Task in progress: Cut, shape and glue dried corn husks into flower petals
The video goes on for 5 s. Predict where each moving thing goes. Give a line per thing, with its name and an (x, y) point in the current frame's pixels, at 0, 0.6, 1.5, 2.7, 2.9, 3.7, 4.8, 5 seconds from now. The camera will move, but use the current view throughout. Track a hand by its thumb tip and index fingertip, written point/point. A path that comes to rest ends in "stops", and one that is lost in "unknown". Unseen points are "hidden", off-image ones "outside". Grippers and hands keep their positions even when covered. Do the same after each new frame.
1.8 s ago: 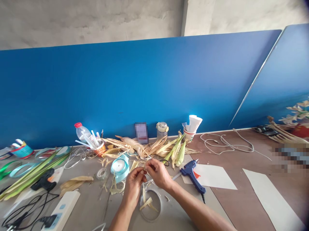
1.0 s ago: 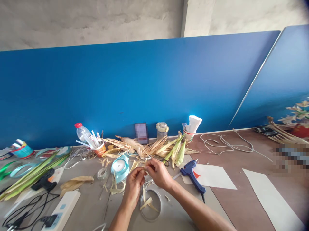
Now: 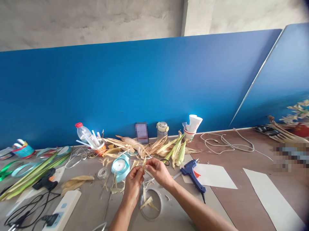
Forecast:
right hand: (147, 166)/(145, 166) (148, 165)/(147, 168) (146, 170)/(144, 172) (152, 165)/(153, 171) (154, 165)/(150, 167) (143, 168)/(141, 168) (144, 168)/(142, 172) (144, 168)/(142, 172)

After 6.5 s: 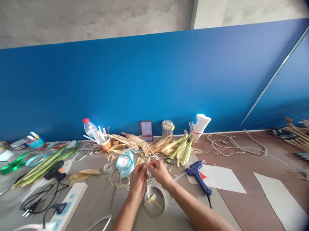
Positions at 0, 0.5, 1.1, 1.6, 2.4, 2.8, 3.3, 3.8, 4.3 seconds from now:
small dried corn husk piece: (147, 164) (148, 163) (150, 165) (144, 162) (149, 162) (148, 163) (143, 161) (142, 160) (140, 161)
left hand: (147, 164)/(146, 166) (148, 164)/(147, 169) (150, 167)/(150, 170) (145, 166)/(143, 171) (149, 166)/(149, 169) (145, 164)/(145, 167) (145, 163)/(142, 166) stops
right hand: (150, 166)/(153, 170) (148, 165)/(149, 167) (153, 161)/(156, 164) (169, 142)/(171, 148) (149, 164)/(152, 166) (155, 157)/(158, 160) (155, 155)/(156, 159) (165, 169)/(163, 164) (160, 147)/(157, 139)

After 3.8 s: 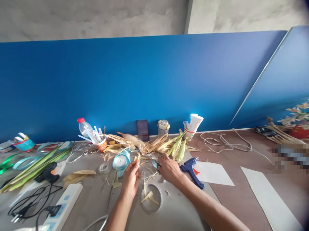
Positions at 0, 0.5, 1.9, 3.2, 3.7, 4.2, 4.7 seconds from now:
small dried corn husk piece: (139, 158) (137, 160) (145, 166) (145, 163) (146, 166) (143, 162) (144, 163)
left hand: (140, 163)/(138, 164) (139, 162)/(137, 164) (146, 166)/(145, 170) (145, 164)/(144, 170) (146, 167)/(144, 171) (142, 165)/(140, 168) (145, 165)/(145, 170)
right hand: (161, 167)/(159, 162) (156, 146)/(153, 139) (144, 163)/(147, 165) (144, 164)/(147, 166) (149, 164)/(154, 165) (166, 145)/(169, 149) (144, 166)/(148, 168)

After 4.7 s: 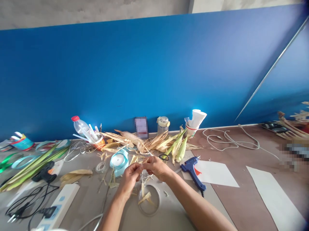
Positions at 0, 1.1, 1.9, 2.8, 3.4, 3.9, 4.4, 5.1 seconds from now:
black-handled scissors: (161, 158) (161, 158) (161, 158) (161, 158) (154, 167) (153, 160) (149, 172) (150, 173)
left hand: (143, 166)/(143, 171) (140, 163)/(140, 167) (137, 162)/(136, 164) (138, 163)/(137, 165) (138, 164)/(138, 163) (137, 163)/(138, 162) (136, 163)/(134, 158) (137, 163)/(135, 159)
right hand: (141, 167)/(146, 169) (141, 164)/(142, 164) (157, 152)/(156, 150) (159, 165)/(157, 160) (163, 166)/(159, 157) (164, 163)/(159, 155) (164, 173)/(154, 168) (165, 173)/(161, 174)

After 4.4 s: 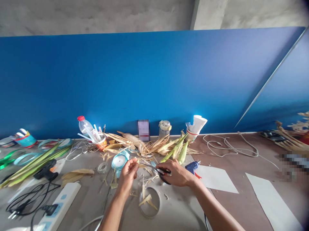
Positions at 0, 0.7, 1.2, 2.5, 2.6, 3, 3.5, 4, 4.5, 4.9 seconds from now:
small dried corn husk piece: (139, 162) (138, 162) (138, 162) (138, 161) (142, 162) (149, 168) (149, 168) (138, 161) (147, 165) (149, 167)
black-handled scissors: (156, 169) (157, 170) (157, 170) (163, 161) (163, 160) (154, 167) (165, 154) (157, 168) (157, 165) (159, 161)
left hand: (138, 164)/(136, 160) (139, 164)/(137, 160) (139, 164)/(138, 160) (140, 164)/(138, 160) (143, 167)/(141, 161) (149, 173)/(149, 165) (149, 173)/(149, 166) (138, 164)/(134, 162) (145, 167)/(144, 163) (147, 169)/(145, 165)
right hand: (165, 175)/(156, 170) (167, 175)/(162, 176) (166, 175)/(160, 176) (162, 166)/(158, 157) (160, 165)/(157, 156) (155, 175)/(150, 167) (163, 160)/(162, 154) (154, 170)/(152, 164) (155, 168)/(153, 160) (156, 165)/(155, 160)

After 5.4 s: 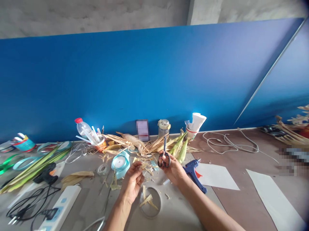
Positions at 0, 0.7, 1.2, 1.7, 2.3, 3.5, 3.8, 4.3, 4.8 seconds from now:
small dried corn husk piece: (145, 166) (151, 168) (140, 163) (139, 163) (138, 163) (139, 163) (139, 163) (141, 163) (143, 163)
black-handled scissors: (164, 153) (156, 164) (146, 174) (143, 174) (143, 174) (144, 173) (149, 174) (155, 168) (152, 175)
left hand: (143, 168)/(141, 164) (149, 170)/(150, 170) (140, 166)/(139, 167) (142, 167)/(142, 169) (143, 167)/(140, 169) (141, 166)/(139, 169) (141, 166)/(138, 168) (144, 167)/(142, 169) (143, 166)/(142, 168)
right hand: (162, 158)/(160, 153) (154, 167)/(153, 159) (149, 179)/(146, 171) (148, 181)/(144, 174) (148, 184)/(146, 179) (151, 181)/(144, 175) (151, 176)/(147, 170) (159, 172)/(157, 162) (160, 171)/(159, 169)

